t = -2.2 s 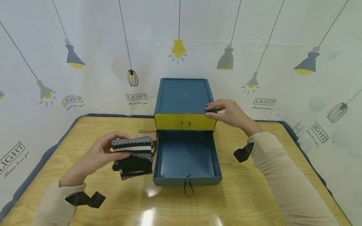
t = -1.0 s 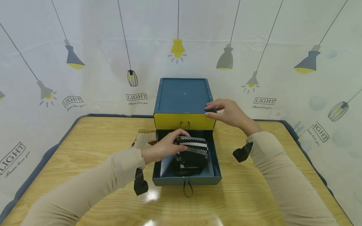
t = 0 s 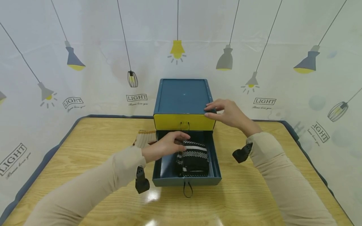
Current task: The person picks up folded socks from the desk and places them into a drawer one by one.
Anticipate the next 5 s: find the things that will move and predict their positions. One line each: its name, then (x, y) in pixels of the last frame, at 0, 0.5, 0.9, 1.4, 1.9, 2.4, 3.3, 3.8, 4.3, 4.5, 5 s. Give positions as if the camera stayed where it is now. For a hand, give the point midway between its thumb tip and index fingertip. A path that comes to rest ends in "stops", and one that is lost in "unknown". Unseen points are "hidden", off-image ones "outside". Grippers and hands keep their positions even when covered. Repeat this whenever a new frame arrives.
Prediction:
blue drawer with loop handle: (187, 181) (187, 181) (187, 181) (187, 181) (187, 181) (186, 164) (184, 136) stops
yellow drawer with loop handle: hidden hidden hidden hidden hidden hidden (184, 149) (184, 149) (184, 149) (184, 149) (184, 157)
left hand: (188, 141) (183, 142) (183, 166) (186, 192) (190, 194) (190, 175) (188, 145) (185, 142) (186, 152) (187, 153) (187, 163)

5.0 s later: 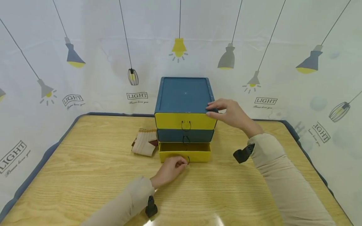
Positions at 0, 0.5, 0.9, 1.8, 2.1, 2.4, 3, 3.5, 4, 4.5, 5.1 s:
yellow drawer with loop handle: (185, 156) (186, 178) (187, 188) stops
beige folded socks with maroon and mustard trim: (145, 143) (145, 143) (145, 143) (145, 143) (145, 143) (145, 143) (146, 142) (146, 142) (145, 142) (143, 145) (145, 156)
left hand: (188, 162) (189, 186) (190, 195) (165, 158) (154, 137) (151, 134) (145, 133) (144, 134) (145, 136) (143, 138) (145, 146)

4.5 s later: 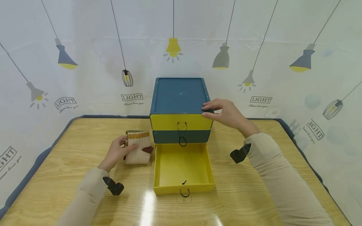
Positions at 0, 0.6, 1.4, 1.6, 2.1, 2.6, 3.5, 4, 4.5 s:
beige folded socks with maroon and mustard trim: (139, 148) (140, 158) (188, 166) (189, 167) (185, 165) stops
left hand: (139, 140) (140, 148) (183, 157) (184, 156) (177, 155) (176, 151) (186, 173) (189, 192) (188, 193)

